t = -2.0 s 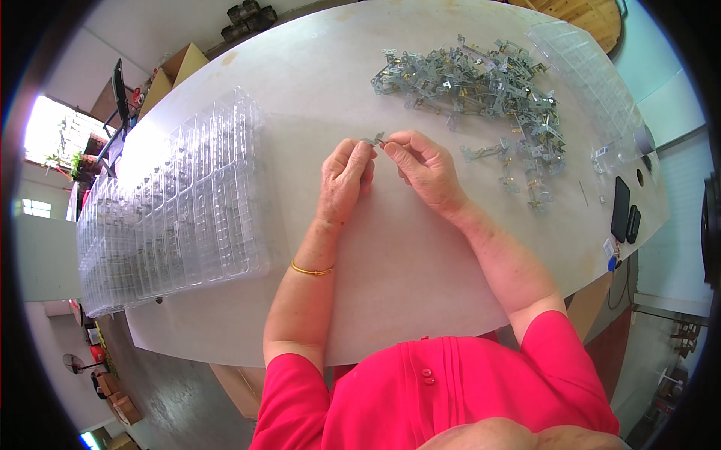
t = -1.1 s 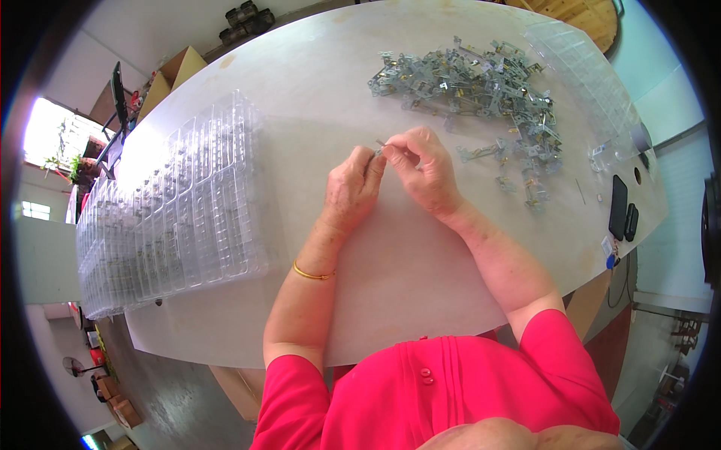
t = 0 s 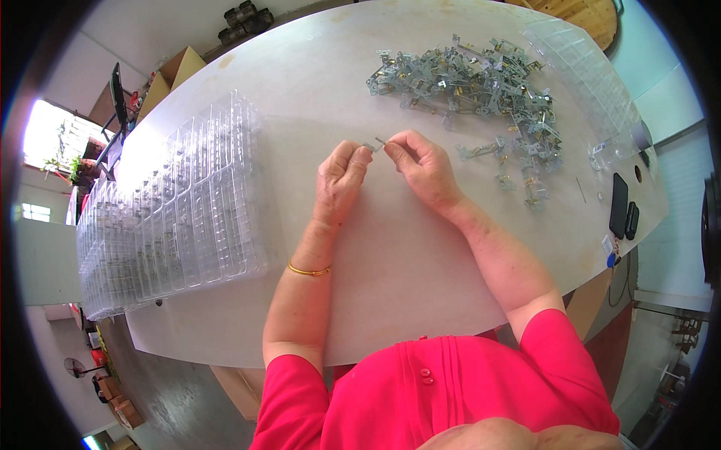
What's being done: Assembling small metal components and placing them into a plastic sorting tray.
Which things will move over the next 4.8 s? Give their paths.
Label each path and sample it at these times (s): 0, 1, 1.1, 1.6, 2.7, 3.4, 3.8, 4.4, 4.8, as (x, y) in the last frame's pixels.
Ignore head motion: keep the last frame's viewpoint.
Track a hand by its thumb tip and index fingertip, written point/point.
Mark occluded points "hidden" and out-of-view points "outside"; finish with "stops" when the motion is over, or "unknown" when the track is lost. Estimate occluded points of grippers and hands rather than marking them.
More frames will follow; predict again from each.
small metal bracket: (370, 148) (377, 158) (378, 157) (370, 131) (381, 141) (379, 141) (373, 133) (375, 139) (362, 135)
thin metal pin: (381, 141) (389, 136) (391, 133) (393, 129) (384, 148) (382, 146) (390, 142) (393, 137) (395, 136)
left hand: (363, 146)/(365, 163) (385, 159)/(375, 157) (385, 159)/(376, 156) (371, 150)/(371, 151) (381, 159)/(373, 150) (378, 158)/(369, 150) (373, 149)/(364, 146) (376, 153)/(366, 154) (366, 146)/(357, 143)
right hand: (388, 147)/(390, 150) (393, 142)/(388, 141) (395, 139)/(390, 138) (402, 135)/(401, 133) (393, 151)/(396, 149) (390, 153)/(392, 151) (397, 148)/(401, 146) (399, 143)/(402, 143) (401, 141)/(402, 143)

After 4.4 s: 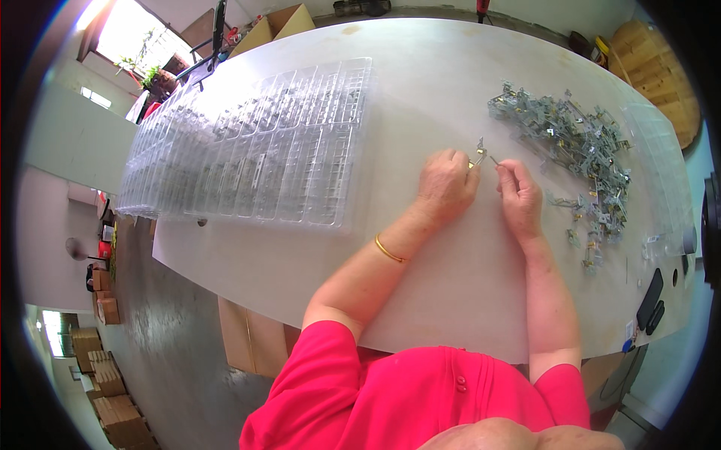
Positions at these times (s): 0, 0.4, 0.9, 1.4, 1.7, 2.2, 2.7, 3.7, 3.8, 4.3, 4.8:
small metal bracket: (478, 156) (468, 148) (464, 151) (462, 151) (480, 153) (280, 146) (277, 156) hidden hidden hidden hidden
thin metal pin: (495, 161) (496, 160) (495, 160) (494, 157) (501, 156) (502, 153) (502, 154) (487, 157) (483, 162) (480, 160) (483, 170)
left hand: (474, 169)/(464, 166) (468, 159)/(461, 153) (466, 163)/(455, 158) (462, 160)/(452, 157) (478, 162)/(469, 158) (277, 155)/(274, 156) (274, 161)/(268, 167) (295, 158)/(290, 163) (341, 168)/(338, 173) (454, 214)/(443, 172) unknown
right hand: (498, 168)/(500, 169) (500, 167)/(500, 169) (499, 168)/(500, 170) (498, 165)/(498, 167) (504, 163)/(501, 166) (506, 160)/(501, 165) (506, 162)/(502, 166) (494, 166)/(495, 167) (490, 169)/(493, 170) (484, 170)/(487, 169) (487, 183)/(492, 180)

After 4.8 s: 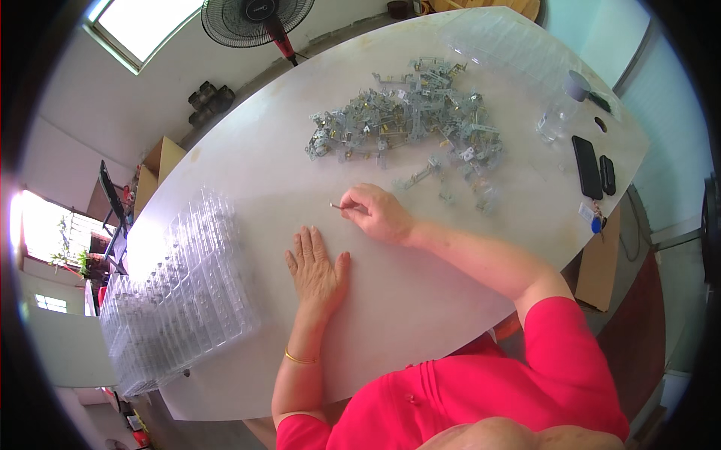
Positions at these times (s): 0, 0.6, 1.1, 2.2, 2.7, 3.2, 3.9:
thin metal pin: (336, 206) (345, 216) (350, 203) (363, 192) (358, 196) (358, 196) (364, 189)
right hand: (347, 212)/(348, 208) (352, 225)/(353, 219) (355, 215)/(360, 209) (362, 200)/(366, 195) stops

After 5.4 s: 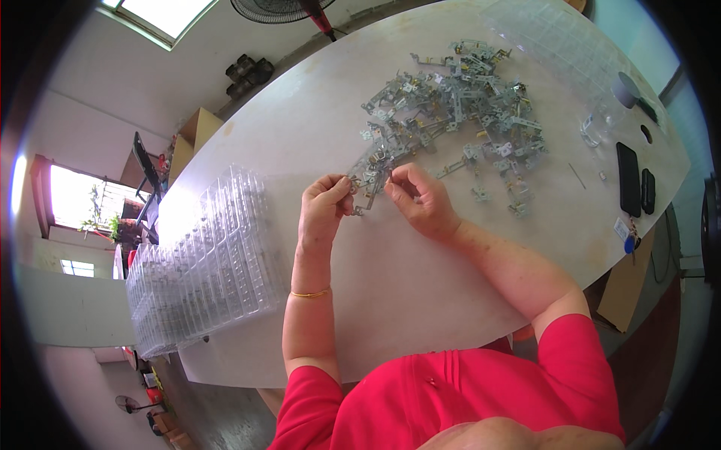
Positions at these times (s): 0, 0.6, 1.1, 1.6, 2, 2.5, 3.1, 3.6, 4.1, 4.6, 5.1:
thin metal pin: (390, 177) (360, 259) (358, 248) (356, 247) (350, 253) hidden hidden (348, 253) stops
small metal bracket: (365, 196) (406, 189) (413, 188) (413, 188) (413, 188) hidden hidden hidden hidden hidden hidden
pile of metal brackets: (453, 111) (453, 111) (453, 111) (457, 110) (459, 111) (467, 107) (471, 106) (469, 107) (473, 107) (469, 113) (462, 118)
left hand: (345, 177)/(352, 183) (377, 190)/(378, 183) (390, 149)/(375, 147) (382, 159)/(369, 165) (380, 164)/(367, 164) (434, 100)/(449, 93) (436, 113)/(447, 110) (409, 170)/(406, 161) (465, 125)/(465, 110) (451, 122)/(458, 105) (435, 140)/(446, 124)
right hand: (389, 188)/(395, 182) (372, 260)/(374, 256) (371, 250)/(372, 246) (368, 252)/(372, 246) (363, 258)/(361, 250) (360, 256)/(349, 244) (359, 257)/(350, 244) (358, 257)/(361, 250) (361, 255)/(358, 251) (362, 256)/(350, 251) (359, 256)/(346, 247)

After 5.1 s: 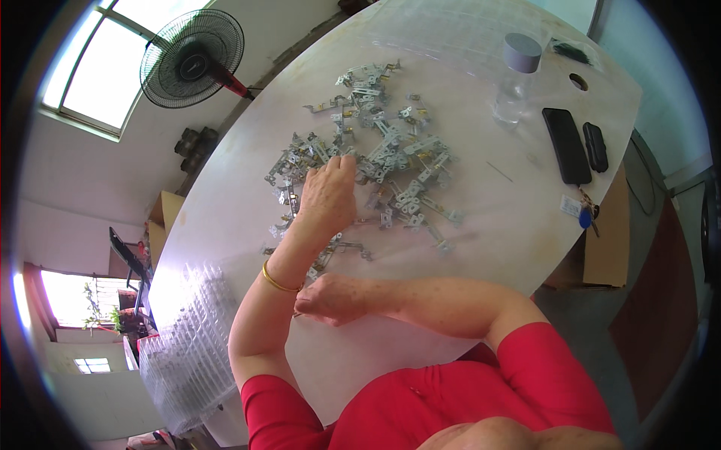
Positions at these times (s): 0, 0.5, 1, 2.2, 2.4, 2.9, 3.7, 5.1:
thin metal pin: (297, 315) hidden hidden (303, 270) (313, 251) (310, 288) stops
small metal bracket: hidden hidden hidden (292, 312) (305, 312) (308, 286) stops
pile of metal brackets: (365, 155) (365, 160) (365, 160) (352, 168) stops
left hand: (342, 190)/(348, 170) (415, 149)/(410, 144) (421, 157)/(410, 155) (272, 292)/(293, 292) (292, 295)/(306, 295) (306, 295)/(314, 293) (312, 298)/(302, 290) (302, 297)/(310, 289)
right hand: (311, 313)/(296, 309) (314, 313)/(299, 316) (311, 313)/(295, 316) (311, 278)/(311, 274) (315, 255)/(319, 254) (321, 291)/(320, 289) stops

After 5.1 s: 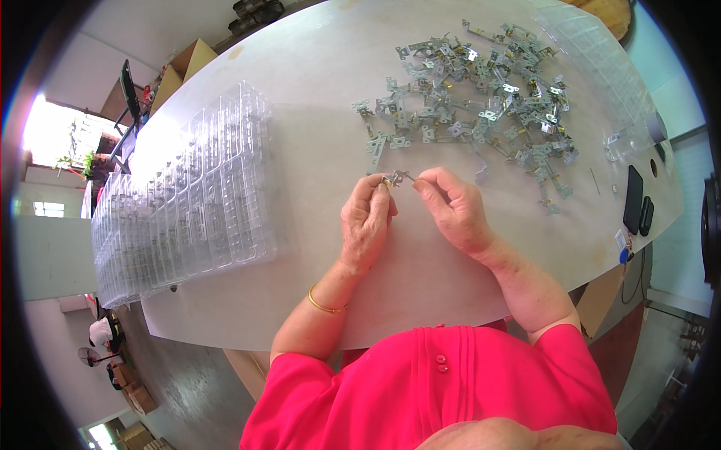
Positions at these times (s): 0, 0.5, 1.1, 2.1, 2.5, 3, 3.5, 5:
thin metal pin: (409, 177) (408, 178) (421, 173) (435, 154) (414, 177) (403, 188) stops
small metal bracket: (393, 180) (405, 186) (423, 207) (402, 182) (385, 198) (391, 189) (399, 195) (406, 200)
left hand: (382, 185)/(393, 181) (389, 193)/(393, 179) (408, 208)/(410, 205) (396, 198)/(399, 165) (381, 186)/(396, 184) (386, 191)/(399, 191) (398, 198)/(401, 191) (397, 204)/(404, 199)
right hand: (420, 185)/(421, 185) (423, 179)/(417, 181) (426, 183)/(424, 188) (442, 161)/(432, 166) (422, 187)/(421, 187) (415, 195)/(418, 196) (415, 197)/(417, 185) (420, 186)/(415, 193)

